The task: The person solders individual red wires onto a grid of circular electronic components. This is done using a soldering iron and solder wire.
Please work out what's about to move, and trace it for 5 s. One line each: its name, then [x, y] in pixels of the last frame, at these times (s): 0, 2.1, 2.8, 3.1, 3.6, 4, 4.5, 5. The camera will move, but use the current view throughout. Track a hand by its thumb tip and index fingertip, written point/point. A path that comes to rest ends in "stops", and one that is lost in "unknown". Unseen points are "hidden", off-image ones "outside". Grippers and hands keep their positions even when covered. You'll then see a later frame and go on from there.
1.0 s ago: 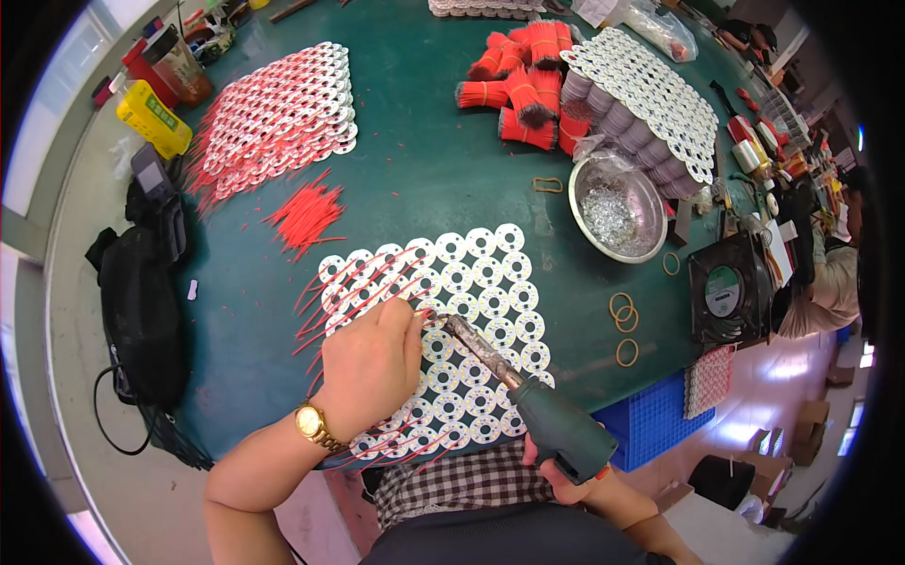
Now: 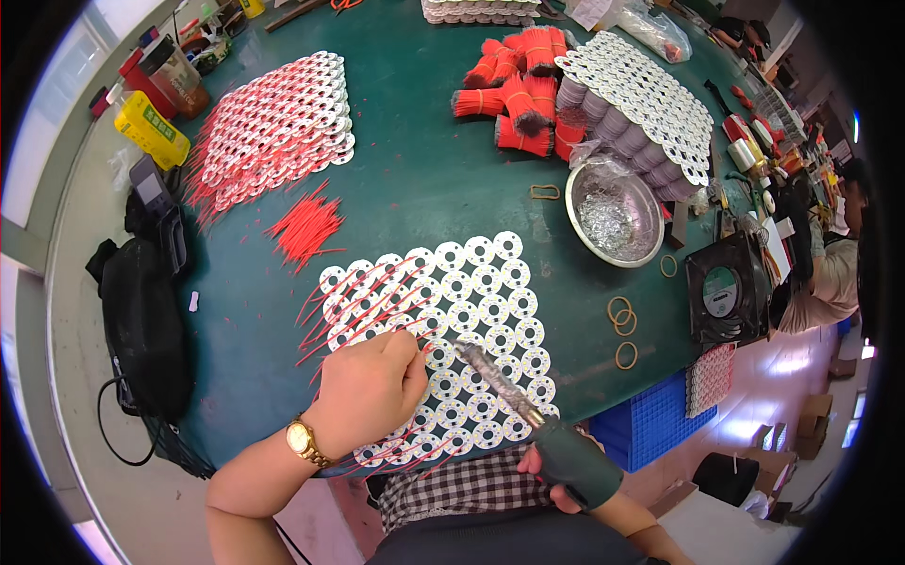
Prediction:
dark green soldering gun: [556, 441] [553, 446] [548, 445] [546, 446] [553, 437] [540, 454] [555, 441] [564, 459]
small bunch of red wires: [426, 347] [432, 362] [433, 361] [432, 360] [434, 361] [436, 358] [428, 355] [430, 378]
left hand: [415, 358]/[408, 363] [427, 368]/[416, 373] [425, 367]/[411, 375] [429, 369]/[415, 375] [428, 373]/[414, 379] [420, 377]/[417, 376] [423, 371]/[402, 380] [419, 390]/[411, 396]
right hand: [528, 481]/[526, 454] [541, 495]/[532, 463] [534, 496]/[527, 458] [530, 499]/[528, 460] [548, 489]/[536, 453] [534, 505]/[535, 451] [526, 496]/[526, 447] [538, 512]/[535, 460]

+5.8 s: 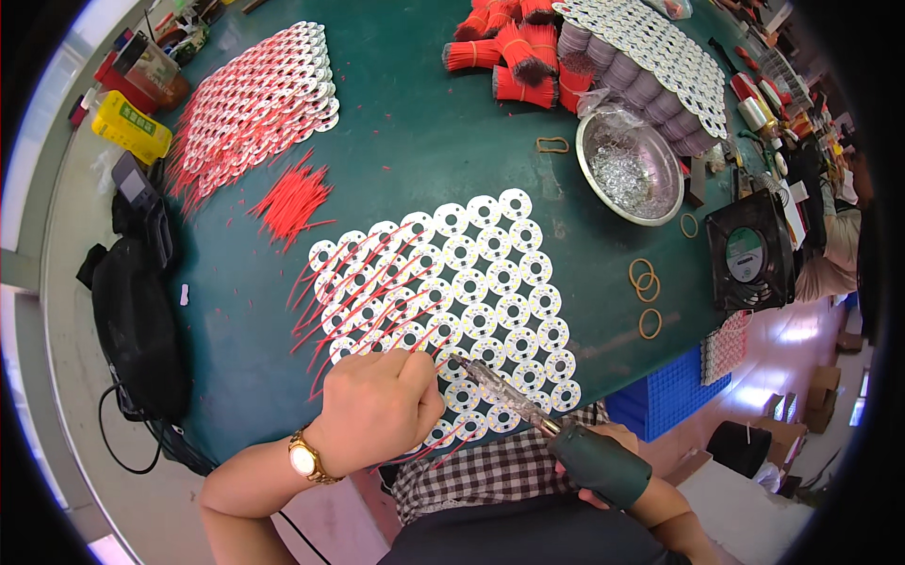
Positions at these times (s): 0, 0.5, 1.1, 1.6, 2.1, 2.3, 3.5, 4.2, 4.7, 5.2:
dark green soldering gun: [575, 445] [568, 446] [600, 425] [586, 443] [577, 449] [577, 450] [577, 373] [580, 354] [622, 357] [614, 405]
small bunch of red wires: hidden hidden hidden hidden hidden hidden hidden [282, 171] [170, 190] [429, 371]
left hand: [422, 376]/[413, 388] [422, 377]/[412, 387] [417, 373]/[404, 386] [437, 385]/[432, 384] [441, 378]/[428, 385] [441, 377]/[429, 385] [295, 190]/[280, 193] [283, 180]/[274, 176] [161, 174]/[160, 192] [426, 387]/[419, 390]
right hand: [563, 489]/[551, 453] [557, 492]/[549, 447] [566, 451]/[563, 417] [572, 512]/[563, 442] [566, 505]/[561, 451] [563, 503]/[562, 459] [621, 402]/[537, 373] [633, 375]/[558, 354] [657, 418]/[579, 369] [616, 470]/[575, 414]

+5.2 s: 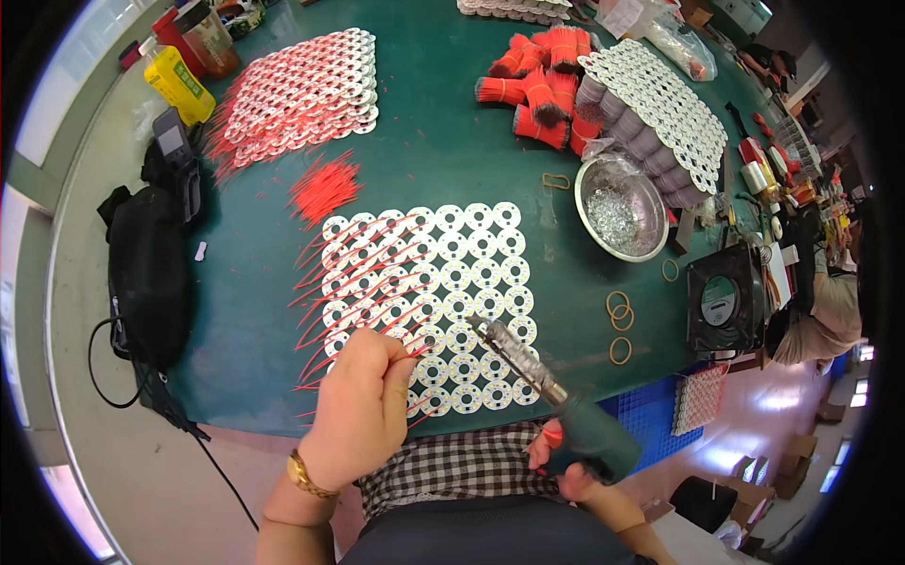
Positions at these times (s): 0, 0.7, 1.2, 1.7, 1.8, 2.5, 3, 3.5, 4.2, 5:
dark green soldering gun: [577, 418] [551, 451] [547, 457] [575, 447] [575, 448] [565, 454] [555, 457] [552, 463] [588, 445] [579, 461]
small bunch of red wires: [416, 352] [426, 361] [427, 359] [427, 358] [417, 361] [425, 374] [430, 373] [429, 372] [429, 369] [457, 379]
left hand: [410, 366]/[404, 366] [420, 373]/[411, 370] [420, 372]/[412, 368] [420, 369]/[411, 368] [414, 369]/[407, 367] [420, 381]/[411, 389] [424, 383]/[415, 385] [425, 382]/[413, 383] [422, 380]/[412, 382] [448, 385]/[440, 383]
right hand: [572, 478]/[540, 424] [532, 494]/[532, 470] [523, 501]/[525, 461] [543, 472]/[547, 469] [543, 474]/[547, 470] [550, 501]/[538, 471] [539, 507]/[536, 471] [531, 508]/[537, 470] [548, 505]/[552, 464] [557, 511]/[553, 464]

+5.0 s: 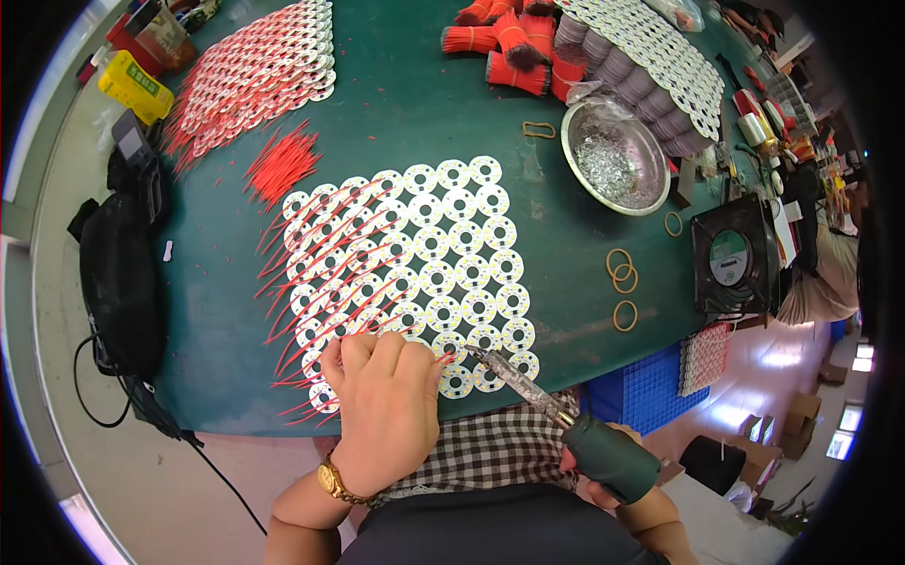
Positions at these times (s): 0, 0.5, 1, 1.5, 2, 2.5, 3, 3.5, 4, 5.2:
dark green soldering gun: [587, 438] [582, 436] [578, 439] [589, 439] [587, 433] [571, 432] [565, 436] [571, 437] [565, 435] [562, 420]
small bunch of red wires: [445, 360] [447, 360] [446, 360] [446, 359] [420, 371] [434, 347] [433, 346] [433, 346] [434, 348] [440, 321]
left hand: [436, 368]/[427, 366] [431, 369]/[429, 366] [431, 367]/[427, 364] [431, 368]/[427, 364] [399, 379]/[395, 382] [425, 355]/[418, 356] [423, 355]/[417, 360] [425, 357]/[418, 358] [425, 357]/[418, 358] [425, 325]/[419, 331]
right hand: [567, 492]/[559, 443] [565, 496]/[556, 447] [559, 497]/[558, 450] [565, 493]/[554, 446] [568, 487]/[556, 435] [552, 490]/[549, 438] [545, 488]/[548, 442] [553, 498]/[549, 447] [542, 487]/[545, 443] [543, 475]/[539, 421]

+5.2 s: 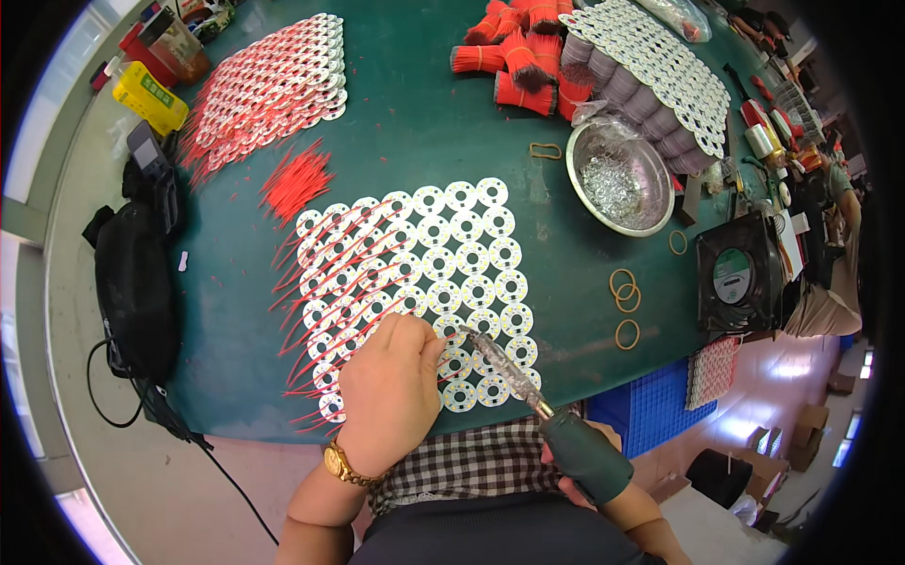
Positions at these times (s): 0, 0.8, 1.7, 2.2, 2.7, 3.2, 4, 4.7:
dark green soldering gun: [564, 434] [565, 432] [582, 429] [560, 424] [556, 423] [588, 410] [588, 396] [571, 413]
small bunch of red wires: hidden hidden hidden hidden hidden hidden [293, 171] [420, 299]
left hand: [431, 342]/[425, 347] [431, 341]/[428, 344] [423, 335]/[417, 340] [424, 336]/[417, 343] [424, 335]/[417, 344] [401, 329]/[387, 334] [290, 180]/[282, 177] [405, 308]/[395, 309]
right hand: [543, 487]/[542, 435] [551, 488]/[543, 441] [567, 463]/[557, 448] [546, 475]/[548, 456] [535, 478]/[536, 441] [560, 474]/[558, 412] [578, 463]/[557, 398] [546, 455]/[541, 414]

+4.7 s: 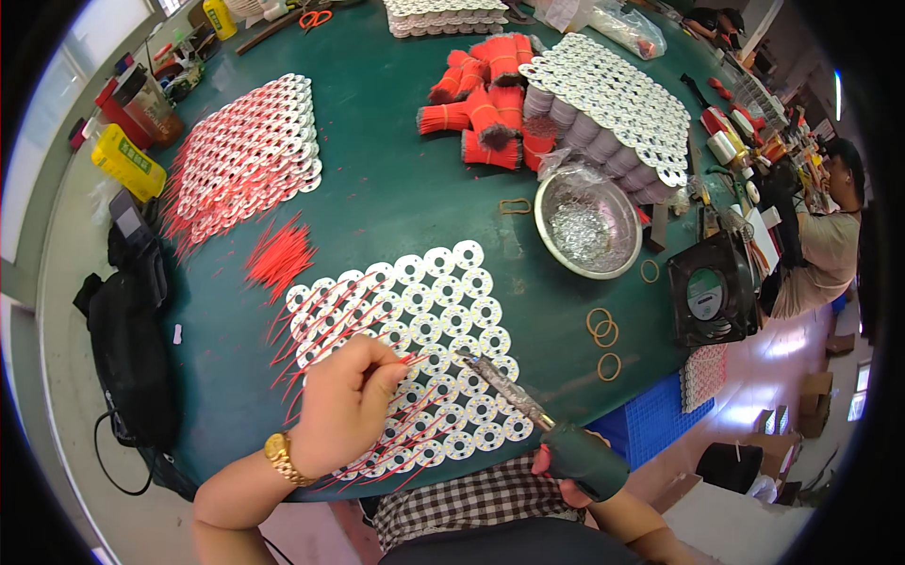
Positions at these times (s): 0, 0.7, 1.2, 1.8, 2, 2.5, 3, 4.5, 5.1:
dark green soldering gun: [566, 442] [543, 438] [538, 438] [545, 439] [552, 432] [621, 407] [579, 433] [682, 303] hidden
small bunch of red wires: [412, 360] [417, 352] [416, 354] [419, 352] [421, 351] [422, 342] [432, 352] [407, 330] [394, 298]
left hand: [399, 370]/[390, 372] [410, 365]/[403, 367] [407, 364]/[400, 368] [411, 363]/[399, 369] [410, 362]/[399, 366] [412, 353]/[404, 350] [425, 362]/[415, 367] [401, 337]/[391, 337] [388, 307]/[383, 310]
right hand: [548, 483]/[537, 447] [532, 493]/[521, 455] [528, 493]/[523, 463] [534, 479]/[535, 472] [529, 489]/[525, 453] [603, 479]/[579, 417] [540, 485]/[543, 436] [656, 365]/[661, 339] unknown

